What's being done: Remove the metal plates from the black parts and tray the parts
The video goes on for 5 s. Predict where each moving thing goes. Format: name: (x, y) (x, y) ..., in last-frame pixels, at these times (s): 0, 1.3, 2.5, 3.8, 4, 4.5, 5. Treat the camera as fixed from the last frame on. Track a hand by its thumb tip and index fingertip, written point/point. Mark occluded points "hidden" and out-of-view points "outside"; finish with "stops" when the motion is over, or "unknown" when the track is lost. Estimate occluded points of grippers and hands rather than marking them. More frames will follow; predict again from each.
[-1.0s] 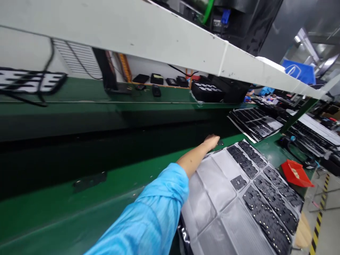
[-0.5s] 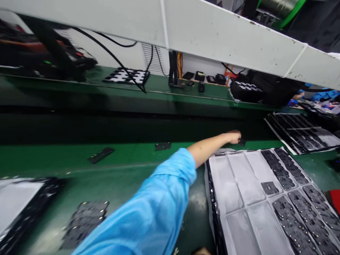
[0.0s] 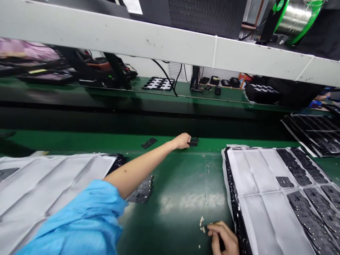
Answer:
flat black plastic part: (193, 140) (208, 194) stops
flat black plastic part: (149, 143) (162, 143) (188, 223) (171, 246) (171, 244) (177, 239) (182, 229)
left hand: (191, 145)/(191, 142) (168, 150)/(160, 144) (179, 223)/(185, 230) outside (166, 254)/outside (173, 249)/outside (180, 236)/(178, 254)
right hand: (217, 229)/(208, 230) (222, 232)/(217, 221) (212, 235)/(198, 225) (184, 235)/(176, 242) (185, 234)/(176, 240) (190, 228)/(183, 236) (193, 237)/(188, 230)

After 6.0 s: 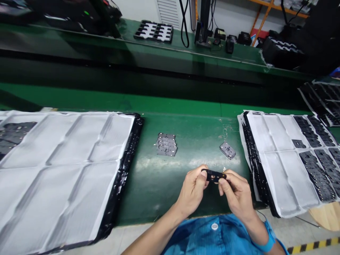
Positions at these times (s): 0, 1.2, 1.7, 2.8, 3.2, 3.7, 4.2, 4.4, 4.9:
flat black plastic part: (214, 176) (215, 170) (213, 172) (213, 176) (212, 176) (213, 178) (210, 178) (210, 180) (207, 180)
left hand: (206, 169)/(205, 185) (208, 168)/(213, 171) (206, 167)/(211, 167) (204, 169)/(207, 173) (203, 169)/(206, 172) (208, 172)/(209, 177) (204, 173)/(205, 175) (205, 175)/(206, 178) (201, 175)/(204, 179)
right hand: (222, 179)/(222, 196) (221, 176)/(215, 163) (218, 179)/(210, 171) (220, 173)/(214, 175) (220, 175)/(213, 175) (223, 170)/(217, 177) (218, 172)/(211, 176) (217, 171)/(212, 178) (215, 170)/(208, 177)

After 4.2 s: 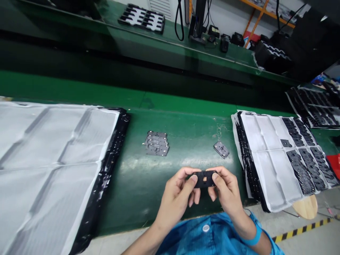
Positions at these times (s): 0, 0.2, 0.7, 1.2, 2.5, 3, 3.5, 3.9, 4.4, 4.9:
flat black plastic part: (222, 149) (222, 149) (222, 149) (222, 149) (202, 167) (200, 171) (207, 170) (207, 170) stops
flat black plastic part: (205, 178) (205, 180) (202, 181) (193, 185) (157, 156) stops
left hand: (200, 174)/(200, 175) (200, 175)/(200, 178) (196, 175)/(199, 179) (185, 178)/(188, 183) (182, 173)/(182, 161) (201, 173)/(197, 171) (208, 177)/(204, 181) (205, 172)/(204, 181) (203, 178)/(204, 184) (203, 177)/(204, 183)
right hand: (213, 172)/(206, 176) (213, 171)/(207, 178) (210, 170)/(202, 177) (200, 179)/(192, 182) (210, 168)/(209, 162) (204, 175)/(205, 177) (211, 170)/(209, 161) (213, 169)/(209, 168) (216, 167)/(209, 174) (215, 171)/(208, 173)

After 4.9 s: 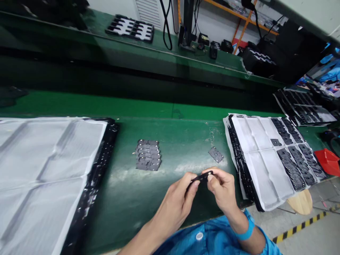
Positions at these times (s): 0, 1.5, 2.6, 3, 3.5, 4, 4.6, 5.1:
flat black plastic part: (202, 176) (198, 179) (193, 182) (195, 180) (195, 179) (194, 180) (196, 177) (191, 179)
left hand: (196, 183)/(197, 189) (189, 174)/(195, 187) (186, 173)/(193, 184) (188, 174)/(194, 184) (189, 173)/(194, 182) (187, 172)/(191, 184) (188, 187)/(192, 192) (186, 175)/(192, 176)
right hand: (207, 176)/(201, 178) (207, 178)/(203, 187) (203, 180)/(198, 189) (205, 179)/(200, 189) (206, 179)/(201, 192) (204, 180)/(200, 191) (206, 176)/(202, 184) (202, 178)/(196, 183)

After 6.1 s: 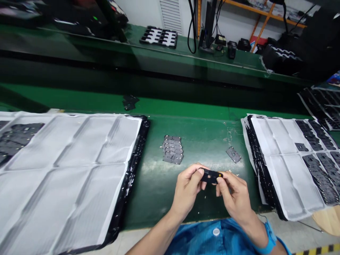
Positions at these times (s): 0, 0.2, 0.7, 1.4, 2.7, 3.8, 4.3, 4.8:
flat black plastic part: (211, 176) (212, 178) (215, 180) (214, 182) (209, 183) (194, 184) (168, 173) (174, 162)
left hand: (203, 167)/(208, 176) (205, 170)/(209, 176) (209, 172)/(213, 178) (209, 178)/(214, 181) (208, 180)/(209, 180) (192, 185)/(192, 185) (160, 172)/(158, 169) (154, 157)/(152, 153)
right hand: (220, 178)/(214, 186) (221, 178)/(215, 173) (223, 179)/(218, 177) (228, 179)/(219, 178) (220, 178)/(211, 177) (204, 178)/(195, 183) (198, 183)/(193, 179) (205, 180)/(199, 177)

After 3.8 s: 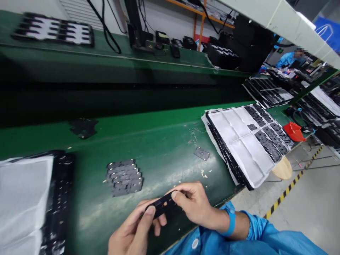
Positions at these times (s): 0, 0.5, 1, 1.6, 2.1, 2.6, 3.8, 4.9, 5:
flat black plastic part: (163, 205) (125, 210) (130, 193) stops
flat black plastic part: (83, 127) (83, 127) (83, 127) (112, 119) (151, 151) (165, 190) (180, 187) stops
left hand: (157, 209)/(160, 208) (107, 216)/(105, 213) (86, 204)/(83, 200) (118, 108)/(100, 122) (152, 145)/(152, 148) (172, 189)/(174, 193) (178, 191)/(181, 198) stops
right hand: (171, 193)/(161, 204) (168, 202)/(160, 200) (175, 194)/(168, 194) (181, 194)/(174, 192) (179, 186)/(177, 174) (180, 188)/(180, 186) (187, 180)/(180, 189) stops

